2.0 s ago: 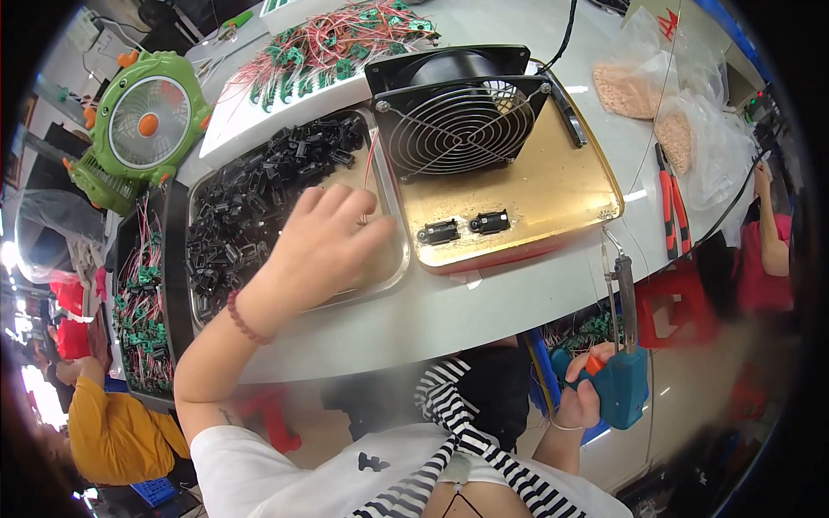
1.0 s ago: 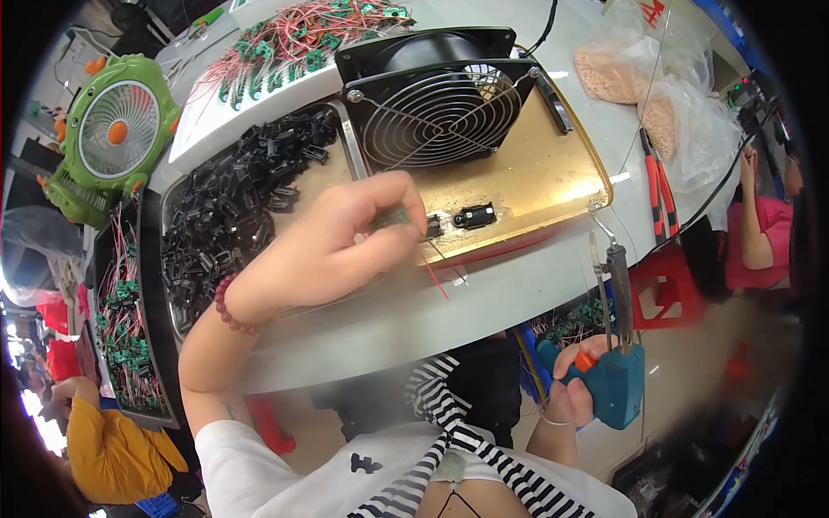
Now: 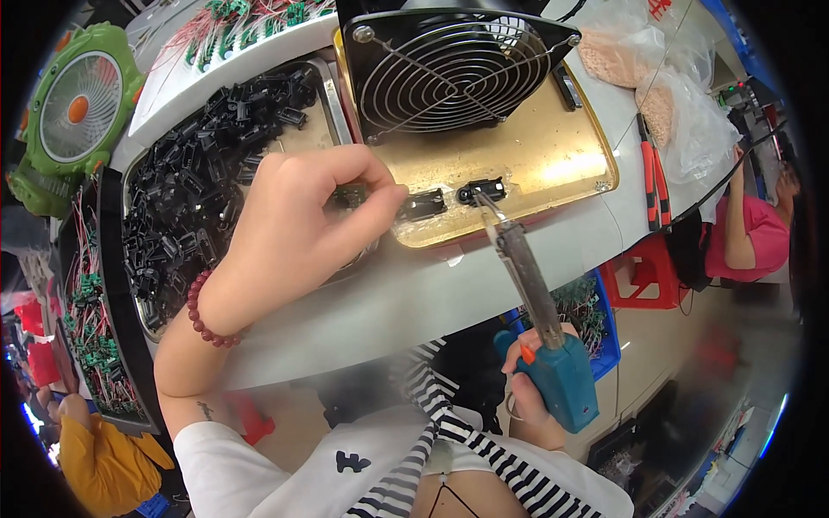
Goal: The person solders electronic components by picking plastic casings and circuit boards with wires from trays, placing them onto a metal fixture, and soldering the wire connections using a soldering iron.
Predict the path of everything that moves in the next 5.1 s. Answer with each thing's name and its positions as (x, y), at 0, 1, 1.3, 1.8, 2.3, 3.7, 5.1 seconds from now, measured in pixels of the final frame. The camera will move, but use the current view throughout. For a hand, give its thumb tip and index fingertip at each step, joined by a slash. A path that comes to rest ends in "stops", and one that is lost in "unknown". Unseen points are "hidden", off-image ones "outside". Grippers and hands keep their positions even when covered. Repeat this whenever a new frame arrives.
teal soldering gun: (558, 355) (539, 351) (539, 349) (542, 351) (544, 349) (557, 353) (564, 357)
left hand: (384, 198)/(367, 197) (389, 201)/(374, 200) (392, 203)/(374, 201) (392, 202)/(374, 200) (392, 202)/(374, 200) (390, 199)/(372, 198) (379, 221)/(376, 209)
right hand: (509, 374)/(521, 348) (488, 380)/(498, 360) (488, 378)/(496, 361) (491, 380)/(502, 346) (488, 377)/(494, 367) (502, 383)/(521, 337) (515, 381)/(527, 342)

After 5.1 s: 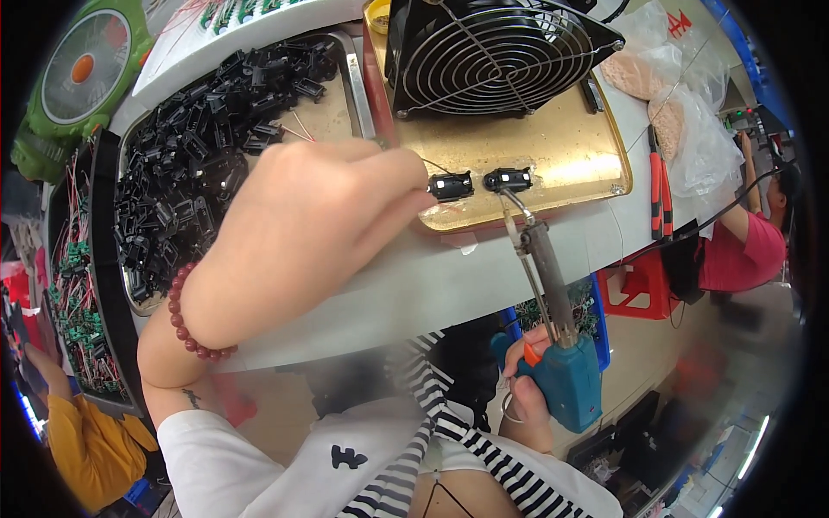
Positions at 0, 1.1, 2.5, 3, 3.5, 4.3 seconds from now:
teal soldering gun: (569, 355) (535, 351) (543, 348) (543, 348) (542, 349) (567, 357)
right hand: (519, 377)/(532, 338) (492, 366)/(505, 347) (494, 368)/(509, 352) (495, 370)/(509, 352) (495, 370)/(506, 352) (519, 372)/(525, 349)

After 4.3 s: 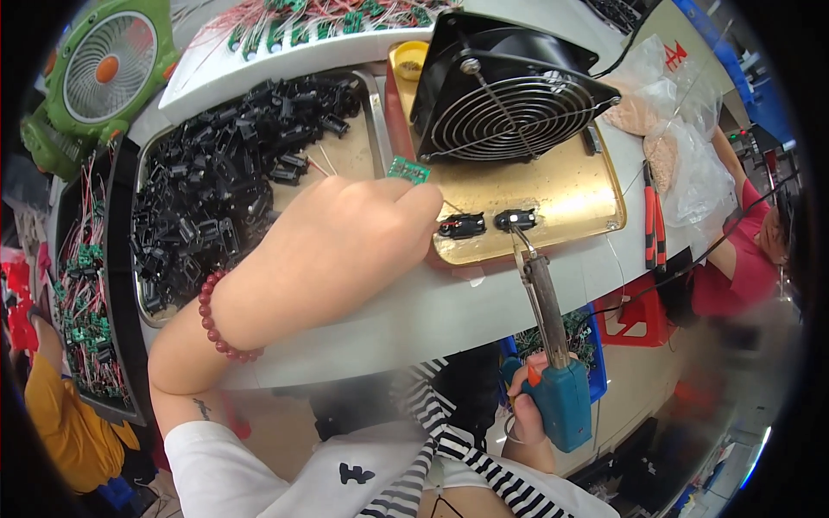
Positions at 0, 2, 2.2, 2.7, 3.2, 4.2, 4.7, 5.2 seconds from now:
teal soldering gun: (563, 378) hidden (584, 343) (582, 359) (580, 353) (580, 363) (582, 363) (593, 367)
green circuit board with wires: hidden hidden hidden (247, 61) (192, 9) (363, 199) (380, 219) (463, 220)
left hand: (415, 229)/(409, 221) (93, 220)/(82, 221) (202, 145)/(194, 139) (245, 61)/(240, 60) outside (379, 284)/(380, 267) (392, 247)/(378, 234) (491, 244)/(469, 260)

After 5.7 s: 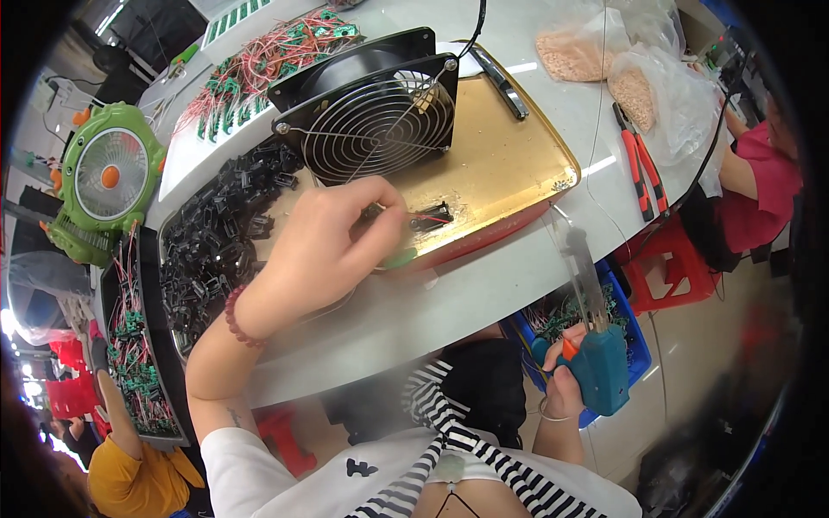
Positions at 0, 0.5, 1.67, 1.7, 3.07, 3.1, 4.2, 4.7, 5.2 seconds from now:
teal soldering gun: (601, 343) (585, 341) (547, 342) (548, 342) (559, 338) (559, 338) (585, 350) (568, 351) (556, 353)
green circuit board with wires: (368, 218) (371, 221) (385, 222) (385, 221) (389, 221) (389, 221) hidden hidden (378, 191)
left hand: (390, 215)/(387, 219) (394, 232)/(390, 231) (400, 223)/(394, 228) (400, 222)/(394, 228) (407, 221)/(397, 224) (408, 221)/(397, 224) (408, 228)/(401, 210) (384, 245)/(383, 233) (389, 237)/(395, 227)
right hand: (555, 370)/(575, 330) (537, 371)/(560, 323) (508, 371)/(515, 350) (508, 372)/(514, 351) (512, 372)/(521, 355) (512, 372)/(521, 355) (534, 382)/(553, 339) (523, 376)/(538, 338) (516, 373)/(527, 343)

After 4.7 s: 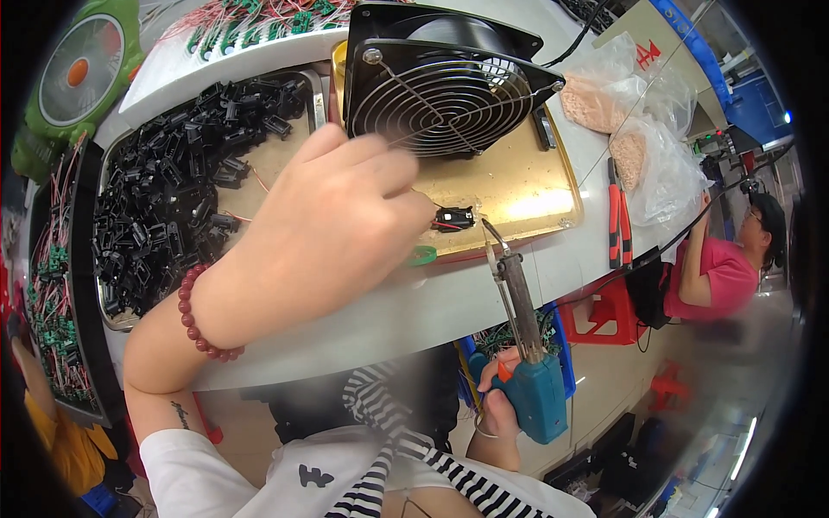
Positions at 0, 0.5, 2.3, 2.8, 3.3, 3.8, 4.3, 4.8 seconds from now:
teal soldering gun: (535, 372) (526, 372) (524, 361) (527, 370) (523, 364) (517, 366) (521, 363) (536, 369)
left hand: (391, 234)/(397, 220) (403, 227)/(413, 217) (402, 221)/(404, 209) (403, 222)/(405, 211) stops
right hand: (488, 389)/(506, 355) (484, 386)/(497, 359) (475, 382)/(490, 366) (485, 384)/(493, 369) (476, 382)/(486, 371) (474, 381)/(490, 367) (476, 380)/(490, 360) (491, 384)/(503, 352)

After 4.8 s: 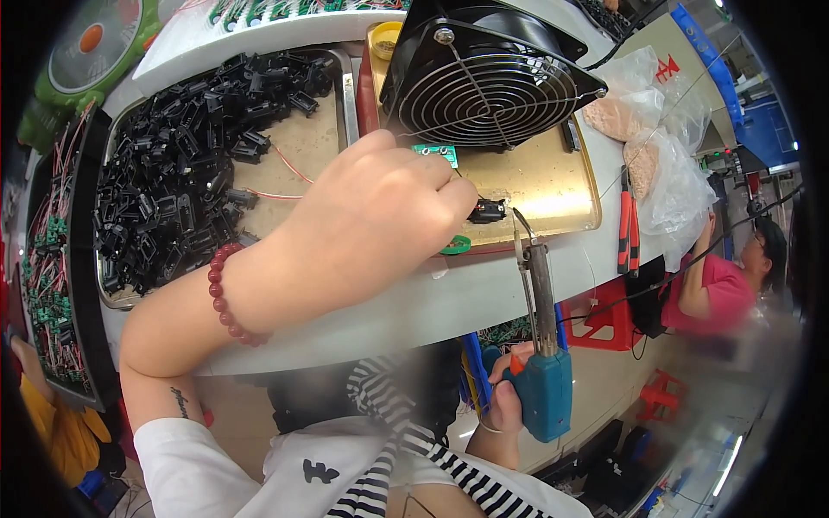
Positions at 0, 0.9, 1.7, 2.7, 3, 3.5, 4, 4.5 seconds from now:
teal soldering gun: (547, 366) (566, 358) (563, 341) (561, 340) (563, 347) (555, 355) (557, 351) (561, 357)
green circuit board with wires: (435, 155) hidden hidden (58, 222) hidden hidden hidden hidden
black plastic casing: hidden hidden hidden hidden hidden (264, 141) (325, 171) (403, 212)
left hand: (437, 214)/(440, 200) (522, 221)/(516, 204) unknown
right hand: (503, 379)/(515, 347) (523, 376)/(546, 343) (524, 366)/(541, 328) (523, 363)/(537, 328) (518, 377)/(536, 334) (512, 383)/(530, 342) (517, 375)/(531, 336) (520, 377)/(538, 337)

